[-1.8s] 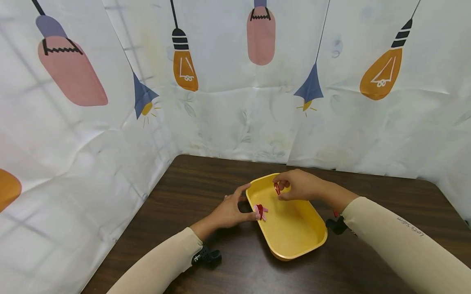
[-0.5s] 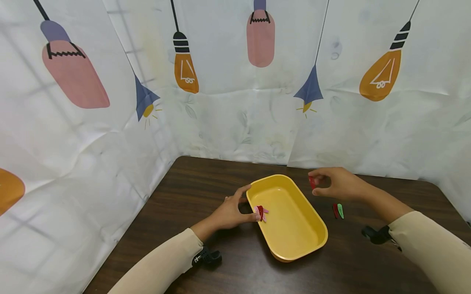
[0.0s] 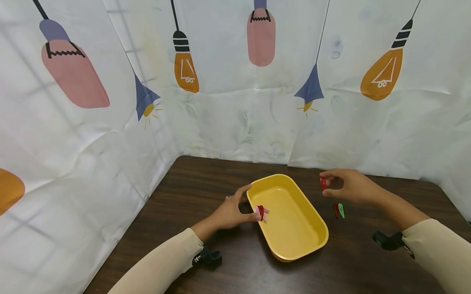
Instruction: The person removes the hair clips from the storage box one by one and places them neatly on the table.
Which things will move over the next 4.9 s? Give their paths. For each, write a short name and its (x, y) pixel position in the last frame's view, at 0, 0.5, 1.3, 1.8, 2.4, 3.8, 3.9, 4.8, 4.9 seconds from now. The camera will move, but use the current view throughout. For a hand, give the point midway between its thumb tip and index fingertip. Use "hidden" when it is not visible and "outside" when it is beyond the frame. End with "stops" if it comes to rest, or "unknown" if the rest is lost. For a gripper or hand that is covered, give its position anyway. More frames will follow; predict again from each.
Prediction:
red hair clip: (324, 184) (334, 186) (347, 201) (349, 207) (347, 210) stops
right hand: (316, 187) (327, 188) (341, 203) (342, 209) (341, 211) (339, 206) (338, 203) (316, 187) (312, 186)

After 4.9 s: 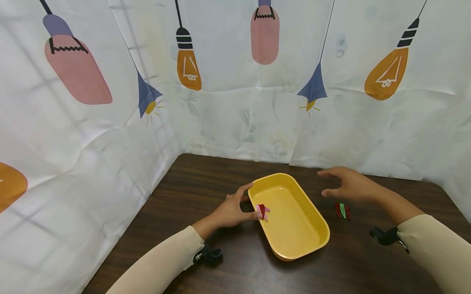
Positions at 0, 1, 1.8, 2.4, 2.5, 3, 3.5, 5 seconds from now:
right hand: (315, 185) (288, 183) (271, 189) (261, 197) (259, 198) (255, 204) (251, 211) (252, 216)

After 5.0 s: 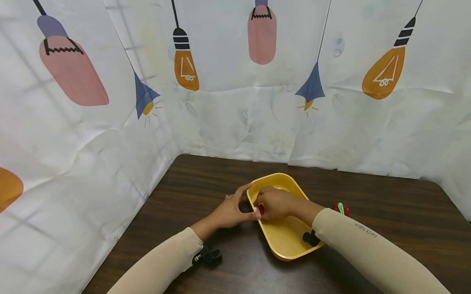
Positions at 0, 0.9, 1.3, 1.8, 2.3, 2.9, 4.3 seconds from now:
light pink hair clip: (258, 212) (265, 198) (270, 193) (281, 186) (293, 184) (307, 185) (339, 193)
right hand: (251, 216) (257, 202) (262, 196) (272, 190) (284, 187) (299, 188) (332, 195)

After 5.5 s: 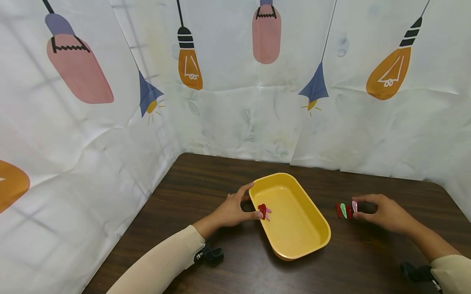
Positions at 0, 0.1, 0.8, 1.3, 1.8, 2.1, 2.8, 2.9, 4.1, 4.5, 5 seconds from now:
right hand: (348, 209) (348, 211) (348, 215) (347, 214) (342, 201) (334, 195) (313, 185) (311, 184) (282, 183) (274, 183) (265, 188)

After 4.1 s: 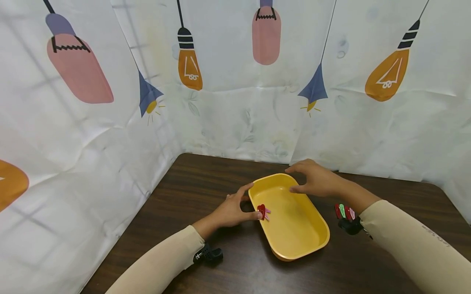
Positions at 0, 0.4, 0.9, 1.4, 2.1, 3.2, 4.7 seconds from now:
right hand: (281, 183) (274, 184) (264, 188) (258, 197) (254, 212) (252, 215) (257, 207)

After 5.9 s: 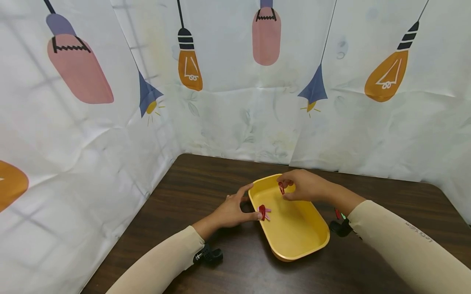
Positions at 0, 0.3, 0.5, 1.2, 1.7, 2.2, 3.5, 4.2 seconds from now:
red hair clip: (282, 189) (289, 188) (294, 187) (311, 187) (324, 186) (337, 189) (359, 205) (358, 213)
right hand: (274, 191) (281, 191) (285, 190) (303, 189) (317, 189) (329, 191) (353, 207) (351, 216)

